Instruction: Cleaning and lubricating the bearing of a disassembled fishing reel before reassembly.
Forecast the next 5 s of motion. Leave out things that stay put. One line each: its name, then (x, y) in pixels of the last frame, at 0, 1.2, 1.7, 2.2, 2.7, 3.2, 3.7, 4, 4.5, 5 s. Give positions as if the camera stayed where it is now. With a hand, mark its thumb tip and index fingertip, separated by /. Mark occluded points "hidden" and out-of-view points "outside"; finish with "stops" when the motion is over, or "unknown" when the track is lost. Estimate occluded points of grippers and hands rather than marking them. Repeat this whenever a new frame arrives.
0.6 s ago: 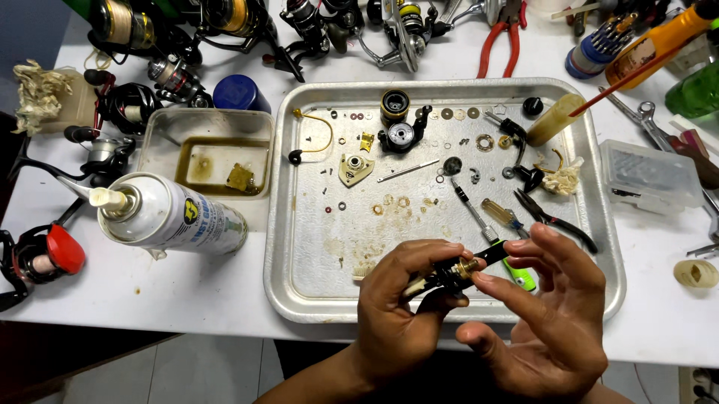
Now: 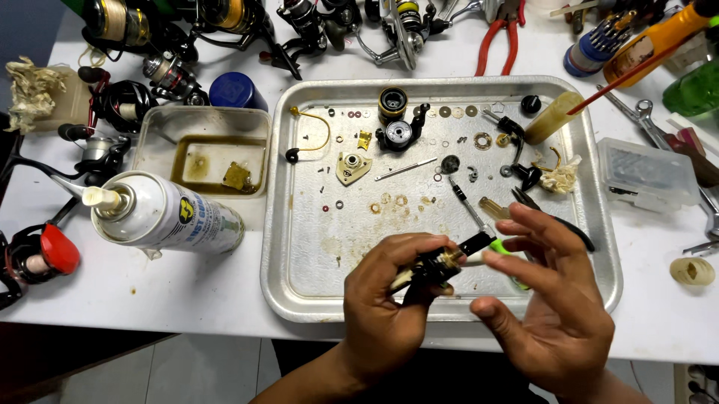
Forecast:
black fishing reel body: (436, 267) (389, 244) (404, 272) (402, 272) (413, 267) (420, 266) (434, 280) (433, 277) (439, 273) (412, 256)
small stained white rag: (559, 174) (544, 220) (539, 225) (531, 224) (523, 230) (505, 218) hidden hidden hidden (497, 247)
left hand: (445, 276)/(443, 248) (394, 259)/(395, 218) (382, 279)/(416, 245) (395, 297)/(421, 254) (436, 284)/(415, 243) (445, 288)/(421, 242) (451, 285)/(439, 265) (447, 277)/(437, 260) (455, 285)/(447, 252) (415, 269)/(418, 240)
right hand: (482, 300)/(493, 259) (554, 194)/(555, 199) (549, 217)/(561, 205) (542, 215)/(549, 205) (535, 211)/(528, 215) (494, 245)/(482, 226) (459, 280)/(458, 270) (457, 275)/(455, 267) (462, 280)/(463, 265) (477, 249)/(467, 232)

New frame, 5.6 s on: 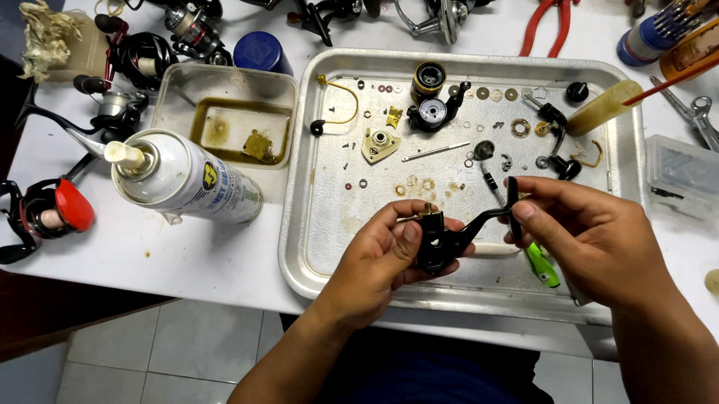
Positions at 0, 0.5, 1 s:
black fishing reel body: (440, 244) (426, 238) (416, 233)
left hand: (415, 226)/(430, 216) (413, 226)/(406, 190) (400, 229)/(400, 206)
right hand: (520, 215)/(512, 184) (490, 216)/(483, 186) (473, 215)/(473, 187)

